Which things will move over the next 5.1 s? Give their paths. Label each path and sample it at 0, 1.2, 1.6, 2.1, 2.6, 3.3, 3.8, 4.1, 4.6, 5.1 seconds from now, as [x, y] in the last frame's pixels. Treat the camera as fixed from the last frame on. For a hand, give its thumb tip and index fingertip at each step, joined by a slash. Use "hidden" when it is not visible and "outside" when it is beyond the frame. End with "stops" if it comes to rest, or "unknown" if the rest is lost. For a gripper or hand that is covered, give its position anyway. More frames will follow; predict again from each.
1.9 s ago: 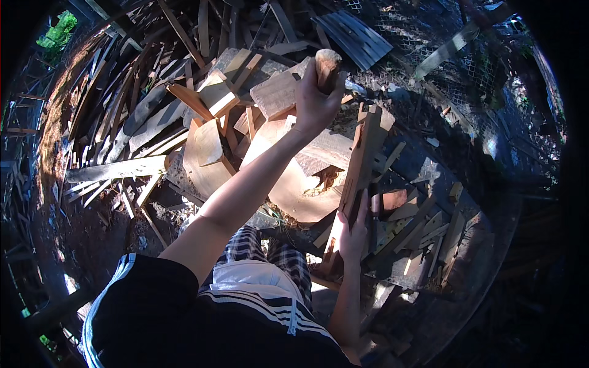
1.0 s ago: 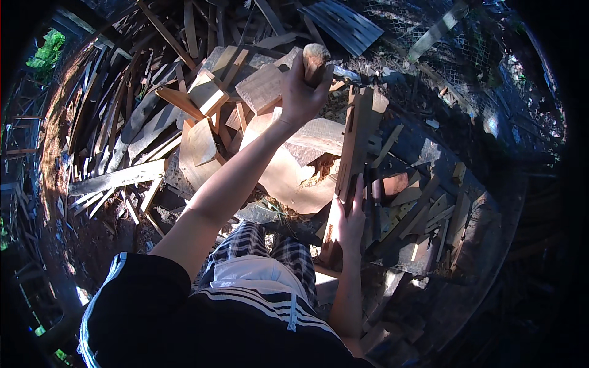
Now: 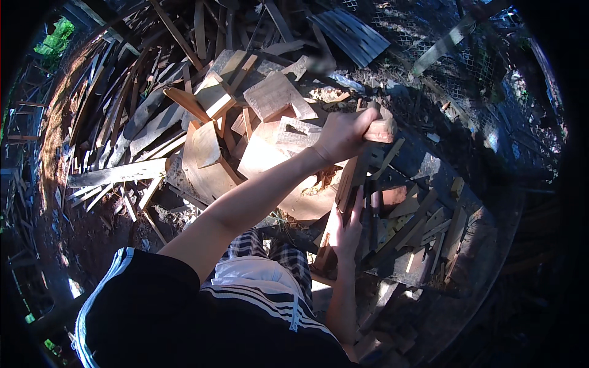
short thick wooden stick: [375, 130] [379, 135] [383, 138] [383, 132] [367, 120] [347, 113] [374, 161] [378, 162] [375, 157] [379, 143]
long wooden plank with slots and a notched end: [350, 184] [394, 181] [409, 179] [426, 188] [349, 181] [342, 183] [340, 190] [341, 189] [342, 187] [395, 189]
left hand: [372, 136]/[371, 118] [372, 135]/[375, 122] [376, 138]/[379, 124] [374, 134]/[376, 121] [364, 131]/[359, 111] [351, 123]/[342, 106] [368, 161]/[368, 148] [370, 162]/[372, 149] [370, 157]/[369, 144] [373, 143]/[373, 132]
right hand: [335, 209]/[360, 188] [375, 224]/[414, 196] [383, 228]/[425, 204] [376, 225]/[416, 200] [339, 207]/[365, 185] [330, 205]/[357, 183] [331, 207]/[358, 183] [330, 207]/[358, 183] [331, 208]/[357, 184] [374, 219]/[409, 201]

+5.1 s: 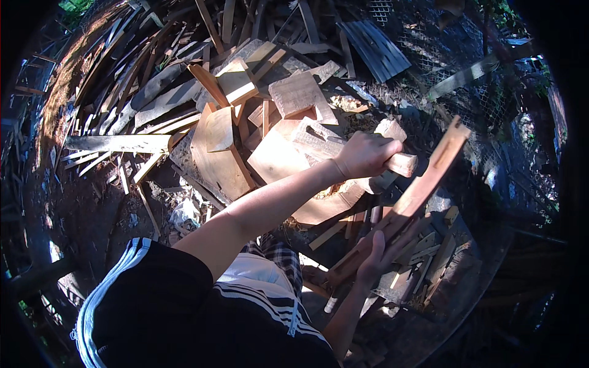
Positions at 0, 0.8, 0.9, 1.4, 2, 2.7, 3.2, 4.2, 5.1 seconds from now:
short thick wooden stick: [399, 163] [383, 129] [342, 90] [343, 86] [339, 91] [394, 153] [398, 177] [318, 74] [397, 166]
long wooden plank with slots and a notched end: [405, 209] [402, 210] [370, 190] [353, 191] [352, 192] [410, 213] [441, 260] [363, 196] [354, 201]
left hand: [392, 162]/[395, 151] [380, 138]/[378, 121] [357, 99]/[347, 86] [359, 94]/[352, 86] [355, 96]/[349, 93] [386, 157]/[383, 141] [388, 171]/[389, 163] [338, 74]/[329, 75] [387, 168]/[393, 154]
right hand: [381, 234]/[416, 222] [372, 240]/[397, 225] [351, 223]/[381, 205] [335, 218]/[364, 201] [334, 218]/[364, 201] [371, 238]/[413, 226] [380, 264]/[428, 252] [344, 223]/[376, 209] [341, 221]/[374, 206]

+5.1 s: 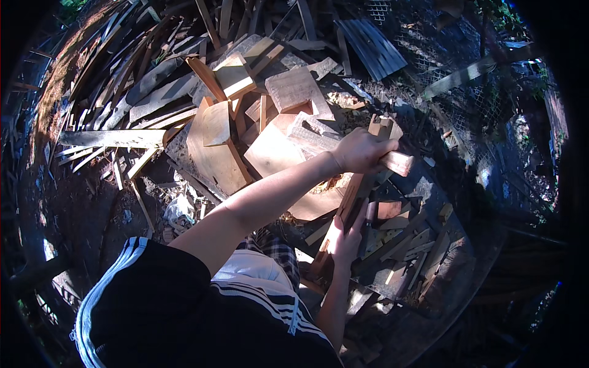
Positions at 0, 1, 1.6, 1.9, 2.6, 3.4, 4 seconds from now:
short thick wooden stick: [394, 162] [392, 162] [335, 73] [390, 149] [389, 160] [389, 149] [389, 158]
long wooden plank with slots and a notched end: [351, 196] [398, 203] [355, 187] [348, 195] [351, 194] [420, 208] [393, 201]
left hand: [384, 163]/[389, 150] [382, 160]/[388, 150] [355, 85]/[346, 76] [384, 151]/[382, 136] [379, 157]/[384, 146] [382, 151]/[383, 140] [382, 157]/[387, 148]
right hand: [338, 216]/[370, 200] [361, 240]/[402, 225] [336, 216]/[364, 200] [335, 215]/[364, 200] [336, 215]/[366, 198] [379, 251]/[421, 232] [369, 237]/[407, 220]

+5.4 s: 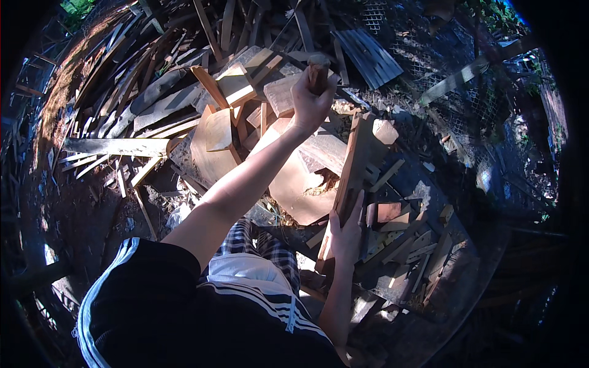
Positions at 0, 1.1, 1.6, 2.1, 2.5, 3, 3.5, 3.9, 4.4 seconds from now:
short thick wooden stick: [317, 78] [382, 155] [377, 140] [311, 74] [332, 81] [377, 141] [381, 139] [375, 132] [386, 157]
long wooden plank with slots and a notched end: [348, 186] [384, 202] [389, 205] [350, 190] [349, 191] [347, 194] [428, 216] [429, 209] [390, 197]
left hand: [333, 80]/[327, 76] [373, 151]/[376, 144] [369, 144]/[366, 128] [326, 78]/[320, 72] [347, 90]/[341, 82] [371, 150]/[374, 129] [372, 148]/[374, 131] [373, 143]/[370, 125] [378, 158]/[379, 145]
right hand: [334, 211]/[364, 192] [362, 239]/[407, 227] [356, 230]/[393, 215] [335, 212]/[365, 196] [333, 212]/[364, 195] [333, 213]/[367, 195] [387, 237]/[428, 227] [377, 241]/[416, 225] [365, 235]/[408, 220]

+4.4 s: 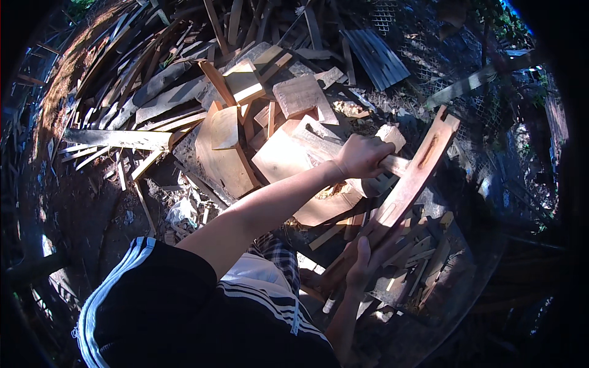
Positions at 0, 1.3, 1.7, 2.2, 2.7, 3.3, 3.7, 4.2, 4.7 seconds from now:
short thick wooden stick: [394, 165] [340, 77] [341, 87] [382, 138] [385, 146] [395, 153] [397, 161] [375, 102] [305, 59]
long wooden plank with slots and a notched end: [396, 206] [348, 191] [346, 189] [411, 208] [426, 223] [443, 248] [398, 211] [366, 200] [348, 195]
left hand: [385, 166]/[387, 153] [352, 85]/[347, 81] [355, 95]/[350, 91] [378, 147]/[375, 130] [378, 153]/[378, 137] [383, 158]/[383, 146] [382, 164]/[384, 149] [373, 112]/[366, 104] [321, 62]/[317, 61]
right hand: [370, 242]/[411, 229] [331, 216]/[361, 198] [331, 215]/[360, 198] [365, 242]/[400, 227] [362, 256]/[399, 239] [381, 255]/[423, 248] [374, 243]/[407, 232] [344, 231]/[376, 215] [334, 225]/[361, 208]

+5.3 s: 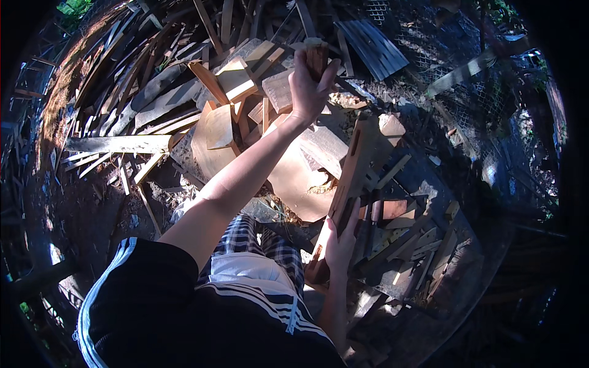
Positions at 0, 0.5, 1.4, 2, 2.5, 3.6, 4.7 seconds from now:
short thick wooden stick: [316, 62] [366, 88] [397, 114] [358, 72] [305, 39] [370, 167] [375, 149]
long wooden plank with slots and a notched end: [346, 190] [365, 192] [426, 192] [379, 194] [342, 181] [338, 193] [367, 197]
left hand: [337, 63]/[318, 58] [371, 101]/[357, 75] [385, 122]/[384, 102] [363, 79]/[349, 65] [322, 48]/[311, 43] [370, 163]/[364, 155] [378, 147]/[368, 137]
right hand: [330, 218]/[358, 199] [352, 220]/[379, 199] [396, 219]/[435, 190] [364, 215]/[392, 195] [326, 209]/[354, 189] [326, 210]/[356, 189] [352, 219]/[390, 197]

